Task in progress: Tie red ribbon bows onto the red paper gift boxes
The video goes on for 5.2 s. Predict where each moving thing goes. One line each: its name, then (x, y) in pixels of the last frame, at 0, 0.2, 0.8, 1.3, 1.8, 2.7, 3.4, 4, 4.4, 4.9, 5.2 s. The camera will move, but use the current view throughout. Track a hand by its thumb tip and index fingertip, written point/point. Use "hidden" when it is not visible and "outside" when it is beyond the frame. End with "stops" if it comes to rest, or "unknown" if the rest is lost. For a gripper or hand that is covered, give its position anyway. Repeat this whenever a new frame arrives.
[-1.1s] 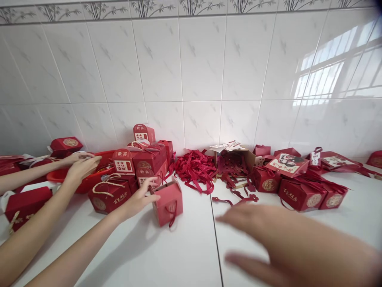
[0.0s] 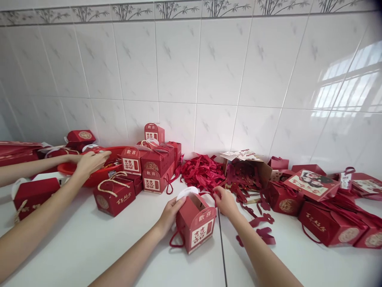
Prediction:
red gift box with white label and red cord handle: (196, 222) (196, 222) (197, 222) (199, 220) (201, 221) (200, 219) (201, 220) (201, 219) (201, 219) (202, 215) (202, 215)
red satin ribbon: (209, 194) (214, 191) (228, 195) (231, 190) (235, 185) (237, 185) (245, 222) (243, 223) (249, 209) (241, 205) (230, 232)
left hand: (186, 197)/(189, 204) (186, 197)/(187, 201) (185, 197)/(182, 186) (188, 204)/(182, 186) (190, 204)/(183, 187) (189, 204)/(181, 187) (191, 204)/(183, 187) (190, 204)/(185, 190) (191, 204)/(189, 191) (189, 206)/(193, 186) (194, 210)/(202, 204)
right hand: (216, 193)/(212, 191) (228, 175)/(224, 174) (255, 185)/(247, 176) (263, 183)/(249, 175) (257, 174)/(258, 161) (263, 168)/(258, 159) (250, 209)/(237, 199) (234, 213)/(242, 212) (243, 182)/(249, 183) (242, 191)/(240, 189) (220, 200)/(218, 200)

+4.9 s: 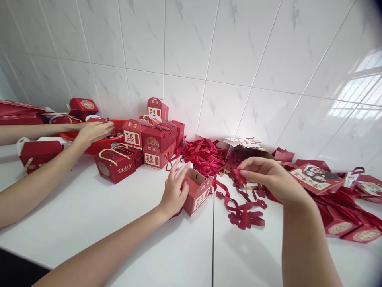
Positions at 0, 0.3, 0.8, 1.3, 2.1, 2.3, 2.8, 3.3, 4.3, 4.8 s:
red satin ribbon: (238, 185) (222, 209) (220, 211) (217, 212) (215, 211) (214, 211) (217, 208) (214, 209) (216, 188) (233, 206)
left hand: (185, 182)/(191, 164) (190, 186)/(198, 182) (192, 190)/(200, 181) (193, 190)/(198, 180) (193, 191)/(200, 181) (193, 191)/(199, 181) (193, 194)/(205, 183) (192, 194)/(203, 180) (193, 190)/(182, 165) (191, 190)/(191, 166)
right hand: (241, 171)/(239, 171) (216, 179)/(215, 179) (213, 180)/(210, 171) (209, 180)/(206, 175) (204, 179)/(201, 175) (204, 179)/(201, 173) (204, 181)/(200, 177) (203, 181)/(199, 180) (234, 155)/(231, 157) unknown

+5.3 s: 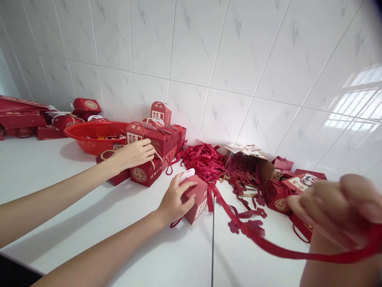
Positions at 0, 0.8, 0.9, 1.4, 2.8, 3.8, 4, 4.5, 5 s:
red gift box with white label and red cord handle: (195, 199) (197, 206) (198, 208) (205, 216) (209, 217) stops
red satin ribbon: (263, 242) (211, 207) (215, 209) (219, 209) (225, 215) (221, 211) (221, 211) (206, 193) (215, 196)
left hand: (191, 195)/(197, 184) (193, 194)/(199, 185) (193, 194)/(198, 180) (195, 201)/(194, 180) (197, 184)/(192, 198) (196, 185)/(193, 194) (197, 185)/(194, 195) (171, 181)/(172, 181) (197, 186)/(191, 195)
right hand: (349, 216)/(323, 222) (202, 181)/(202, 186) (202, 184)/(203, 189) (202, 192)/(202, 196) (199, 188)/(205, 199) (199, 188)/(202, 197) (199, 186)/(201, 194) (221, 181)/(223, 186) (226, 198)/(230, 207)

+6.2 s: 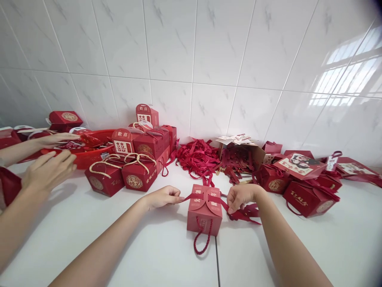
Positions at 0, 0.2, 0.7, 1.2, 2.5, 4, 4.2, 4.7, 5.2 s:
red gift box with white label and red cord handle: (205, 210) (205, 210) (205, 210) (203, 210) (204, 219) (201, 258) (212, 255) (215, 247) (212, 237)
red satin ribbon: (209, 199) (208, 198) (209, 199) (208, 197) (224, 202) (229, 183) (243, 177) (244, 179) (210, 188)
left hand: (187, 199)/(171, 199) (185, 197)/(170, 199) (187, 201)/(172, 200) (182, 199)/(168, 198) (182, 223)/(188, 210) (199, 141)/(199, 136) (196, 146)/(193, 141) (201, 138)/(200, 136) (228, 170)/(207, 138)
right hand: (230, 214)/(233, 212) (235, 210)/(240, 209) (226, 218)/(229, 215) (232, 204)/(239, 200) (226, 235)/(214, 216) (256, 134)/(248, 139) (269, 134)/(263, 139) (255, 142)/(254, 149) (225, 170)/(227, 184)

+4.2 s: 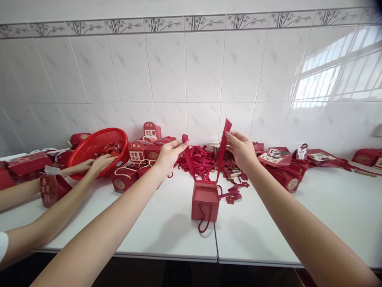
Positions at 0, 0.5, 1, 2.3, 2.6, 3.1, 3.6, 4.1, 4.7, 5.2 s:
red gift box with white label and red cord handle: (205, 203) (209, 204) (207, 202) (207, 202) (207, 202) (205, 202) (205, 203) (207, 215) (210, 211) (209, 213)
red satin ribbon: (220, 159) (222, 161) (202, 168) (207, 183) (204, 186) (204, 188) (205, 192) (205, 192) (210, 193) (207, 195)
left hand: (191, 142)/(190, 141) (193, 138)/(193, 139) (209, 153)/(198, 140) (171, 177)/(180, 164) (172, 193)/(176, 190) (200, 189)/(191, 188) (189, 192)/(184, 198) (204, 191)/(209, 195) (203, 196)/(211, 198) (204, 197)/(208, 200)
right hand: (226, 133)/(226, 136) (222, 138)/(224, 142) (207, 153)/(209, 161) (246, 181)/(250, 188) (245, 188)/(244, 190) (209, 189)/(210, 185) (224, 196)/(232, 206) (209, 188)/(214, 197) (213, 199)/(215, 199) (214, 200)/(215, 201)

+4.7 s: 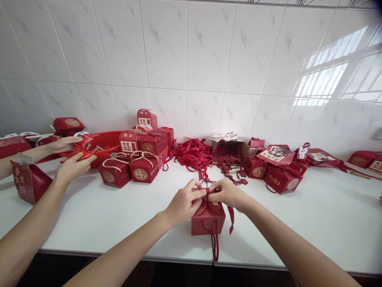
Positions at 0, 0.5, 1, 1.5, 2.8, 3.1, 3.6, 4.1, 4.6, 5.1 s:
red gift box with white label and red cord handle: (208, 214) (207, 216) (205, 216) (206, 217) (206, 218) (207, 219) (226, 229) (277, 180) (269, 176) (269, 176)
red satin ribbon: (208, 192) (205, 194) (206, 197) (205, 200) (200, 200) (198, 203) (217, 210) (281, 169) (272, 168) (272, 168)
red hexagonal gift box with cream rope handles: (144, 169) (144, 169) (144, 169) (144, 169) (144, 169) (144, 169) (144, 169) (144, 169) (144, 169) (156, 175)
left hand: (201, 196)/(209, 198) (202, 197)/(205, 201) (197, 192)/(196, 203) (194, 195)/(187, 200) (198, 204)/(187, 216) (196, 207)/(185, 217) (188, 187)/(184, 193) (186, 193)/(187, 189) (156, 170)/(147, 157) (160, 177)/(151, 167)
right hand: (211, 200)/(214, 201) (213, 201)/(214, 202) (220, 197)/(227, 199) (224, 206)/(228, 200) (203, 203)/(203, 205) (203, 203)/(203, 205) (229, 245)/(222, 213) (266, 175)/(274, 173) (221, 172)/(221, 167) (187, 197)/(184, 191)

